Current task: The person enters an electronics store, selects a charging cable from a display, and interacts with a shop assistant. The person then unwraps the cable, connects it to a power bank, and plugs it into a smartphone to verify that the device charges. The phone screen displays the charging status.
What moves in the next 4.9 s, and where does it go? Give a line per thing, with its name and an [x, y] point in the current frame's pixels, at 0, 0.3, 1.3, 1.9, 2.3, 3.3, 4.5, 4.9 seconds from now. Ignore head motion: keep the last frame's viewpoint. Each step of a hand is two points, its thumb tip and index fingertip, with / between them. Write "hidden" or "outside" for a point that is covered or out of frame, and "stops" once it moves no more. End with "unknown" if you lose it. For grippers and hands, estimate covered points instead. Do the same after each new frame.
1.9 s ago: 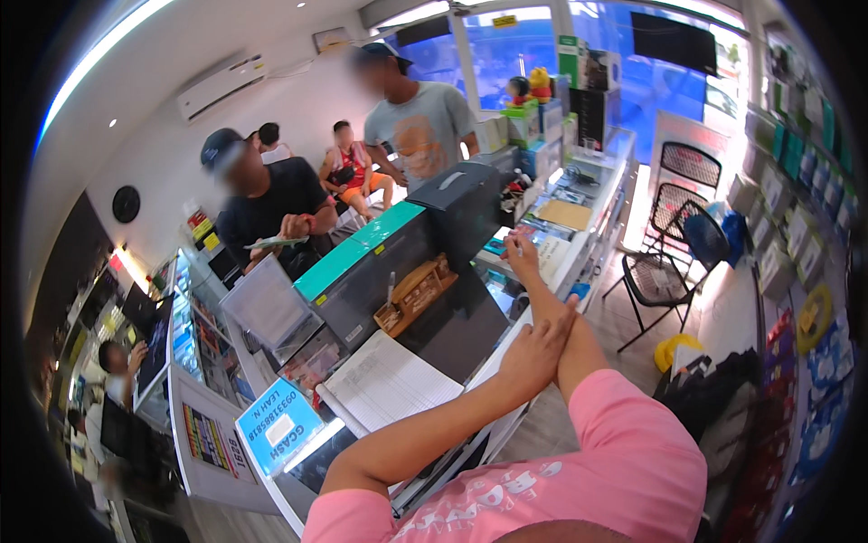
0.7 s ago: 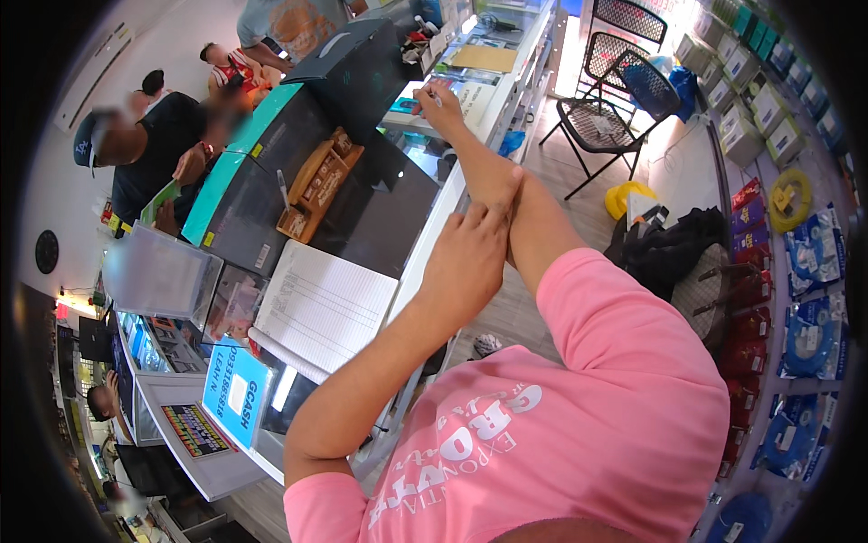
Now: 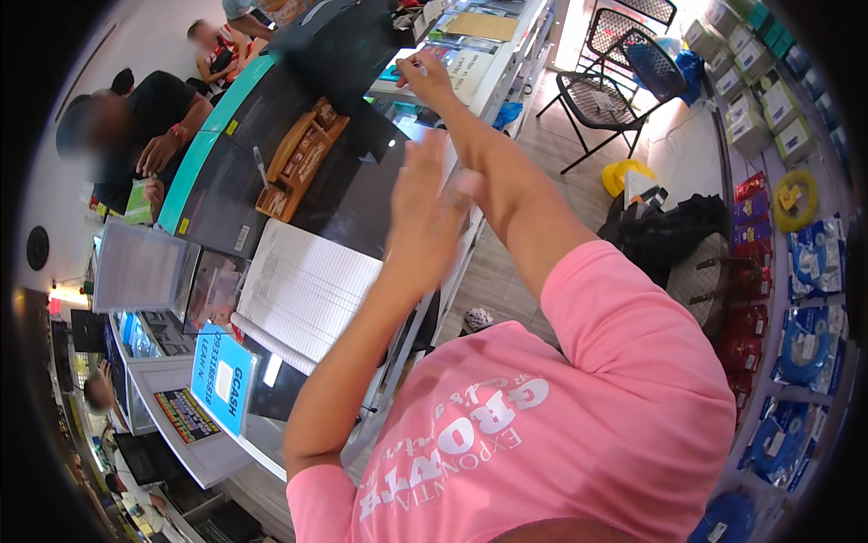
clear ballpoint pen: [418, 67] hidden hidden hidden hidden hidden [406, 169] [406, 201]
white-framed swing gate: [186, 418] [186, 418] [211, 400] [172, 377] [173, 380] [169, 370] stops
left hand: [473, 194]/[458, 149] [573, 238]/[566, 204] [199, 398]/[191, 400] [214, 382]/[208, 372] [209, 388]/[214, 380] [205, 379]/[214, 368] [265, 457]/[279, 457] [323, 346]/[292, 330]
right hand: [396, 66]/[399, 73] [431, 54]/[427, 50] [425, 97]/[413, 114] [428, 92]/[418, 108] [431, 88]/[418, 104] [424, 86]/[414, 103] [368, 151]/[366, 153] [357, 189]/[345, 186]

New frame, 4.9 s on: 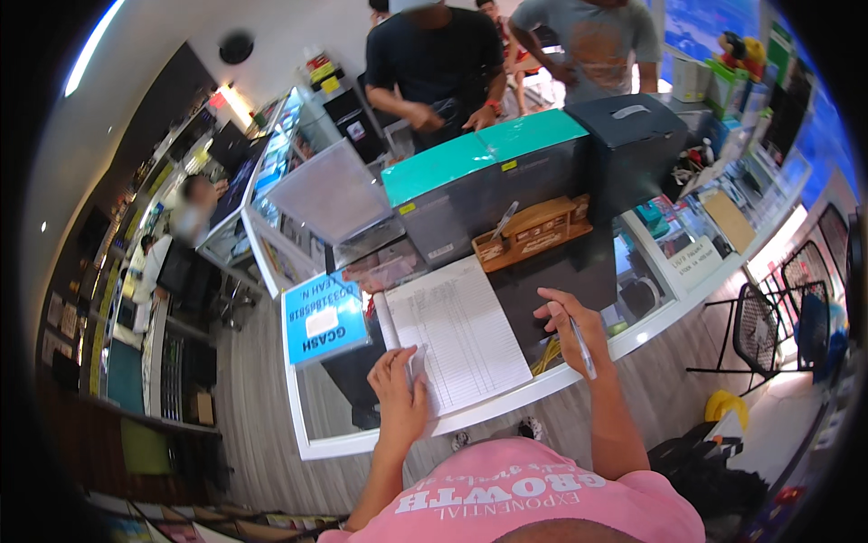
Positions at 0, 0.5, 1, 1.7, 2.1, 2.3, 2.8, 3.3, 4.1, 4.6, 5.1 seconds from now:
clear ballpoint pen: [580, 345] [585, 336] [567, 344] [566, 344] [575, 352] [585, 355] [538, 362] [515, 357] [360, 333] [364, 318] [382, 325]
left hand: [424, 383]/[413, 353] [334, 383]/[320, 368] [361, 396]/[366, 386] [438, 381]/[431, 334] [483, 398]/[512, 372] [496, 431]/[523, 416] [371, 415]/[377, 400] [340, 386]/[342, 365] [343, 325]/[347, 323] [356, 314]/[354, 323] [375, 322]/[379, 325]
right hand: [555, 305]/[547, 290] [549, 301]/[541, 299] [538, 307]/[537, 302] [539, 312]/[532, 309] [559, 309]/[541, 308] [576, 310]/[543, 309] [519, 329]/[519, 312] [484, 315]/[472, 316] [363, 341]/[363, 325] [370, 330]/[373, 316] [377, 339]/[371, 307]

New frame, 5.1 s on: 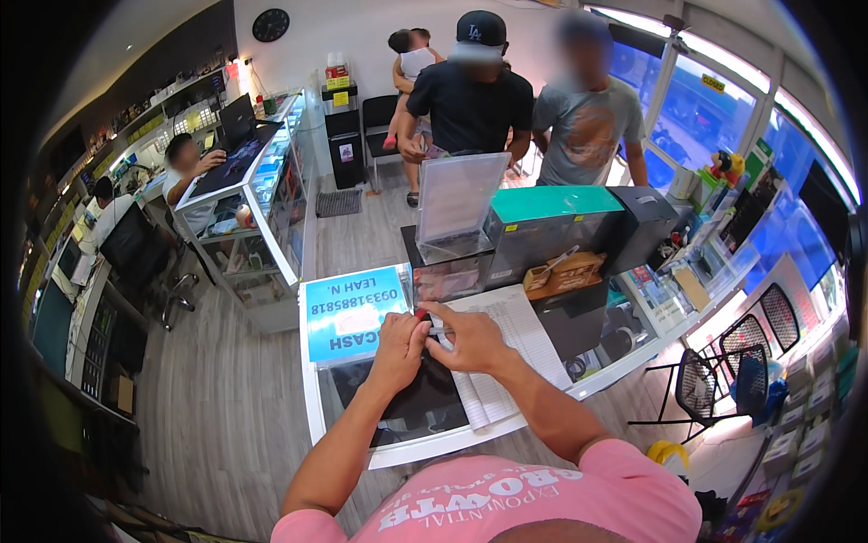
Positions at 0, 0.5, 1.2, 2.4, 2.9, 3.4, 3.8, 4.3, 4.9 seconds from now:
clear ballpoint pen: [438, 330] [413, 326] [472, 322] [504, 284] [479, 298] [476, 296] [476, 305] [472, 310] [481, 312]
folded purple banknote: [469, 151] [469, 151] [469, 151] [388, 373] [435, 375] [438, 371] [438, 370] hidden hidden
left hand: [428, 327]/[423, 332] [398, 316]/[388, 332] [366, 302]/[380, 319] [356, 360]/[374, 352] [423, 364]/[422, 369] [423, 363]/[423, 369] [422, 367]/[423, 372] [430, 362]/[428, 369] [430, 362]/[428, 369]
right hand: [431, 343]/[427, 311] [419, 335]/[414, 324] [454, 311]/[440, 302] [465, 284]/[459, 298] [441, 308]/[447, 314] [439, 309]/[448, 317] [441, 312]/[446, 314] [445, 311]/[447, 306] [441, 316]/[446, 322]

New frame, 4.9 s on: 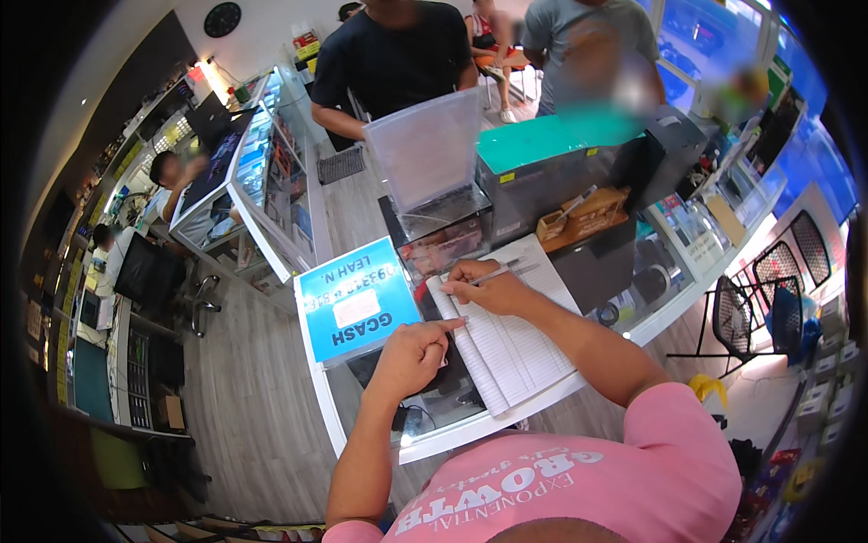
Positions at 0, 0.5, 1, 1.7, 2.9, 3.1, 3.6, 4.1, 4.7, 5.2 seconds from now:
clear ballpoint pen: [490, 274] [492, 278] [500, 260] hidden hidden [486, 262] [475, 272] [484, 265] [484, 258] [485, 252]
left hand: [437, 344]/[437, 352] [441, 346]/[441, 353] [451, 336]/[468, 323] [444, 337]/[462, 321] [429, 344]/[431, 352] stops
right hand: [445, 288]/[453, 290] [450, 286]/[456, 288] [467, 262]/[471, 277] [461, 271]/[464, 282] [444, 283]/[447, 279] [444, 276]/[452, 285] stops

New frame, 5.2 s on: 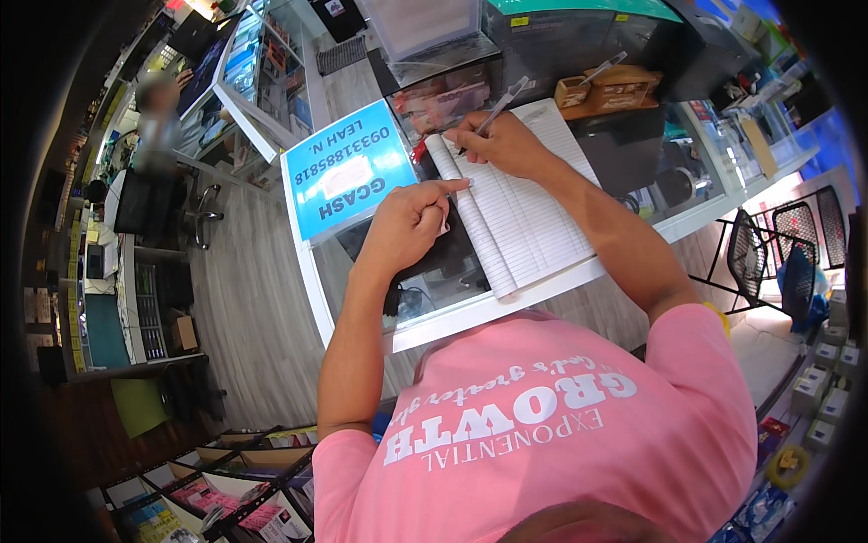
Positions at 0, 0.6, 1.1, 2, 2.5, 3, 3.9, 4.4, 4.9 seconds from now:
clear ballpoint pen: [495, 113] [493, 116] [488, 128] [511, 112] [542, 113] [554, 135] [554, 135] [554, 135] hidden
folded purple banknote: [443, 225] [446, 228] [444, 229] [473, 179] [497, 161] stops
green accessory package: outside outside outside outside outside outside [211, 57] [341, 324] [258, 134]
left hand: [434, 210]/[436, 219] [434, 212]/[434, 222] [435, 214]/[436, 221] [459, 167]/[449, 136] outside/[175, 5] outside [175, 73]/[172, 67] [308, 203]/[325, 180] [264, 90]/[288, 67]
right hand: [448, 137]/[461, 149] [450, 139]/[460, 152] [449, 143]/[460, 152] [504, 120]/[501, 105] [526, 108]/[525, 102] [519, 154]/[517, 144] [411, 289]/[418, 273] [336, 285]/[367, 260] [271, 268]/[308, 270]

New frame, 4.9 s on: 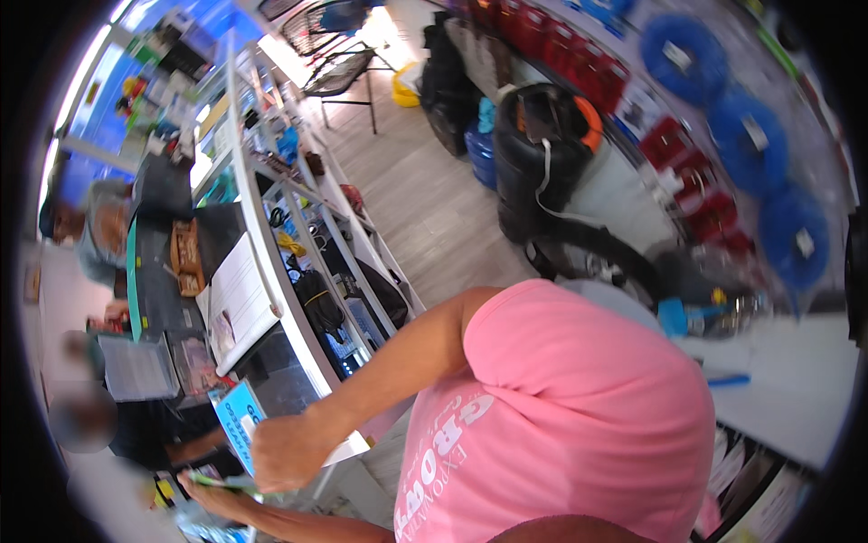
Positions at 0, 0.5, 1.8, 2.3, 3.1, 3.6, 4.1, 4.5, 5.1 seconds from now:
green accessory package: [217, 482] [251, 410] [243, 366] [228, 441] [237, 386] [239, 358] [274, 317] [293, 308] [272, 388]
clear plastic sleeve: hidden hidden [193, 501] [276, 410] hidden hidden hidden outside outside
left hand: [179, 461]/[176, 450] [189, 410]/[178, 406] [214, 405]/[223, 387] [231, 486]/[221, 466] [233, 441]/[226, 405] [239, 420]/[234, 388] [258, 387]/[248, 368] [289, 388]/[295, 376] [269, 424]/[263, 425]
right hand: [259, 475]/[269, 451] [202, 404]/[220, 396] [194, 333]/[205, 336] [247, 279]/[259, 272] [257, 423]/[234, 418] [243, 400]/[220, 392] [232, 347]/[211, 330] [237, 315]/[228, 307] [230, 304]/[222, 296]

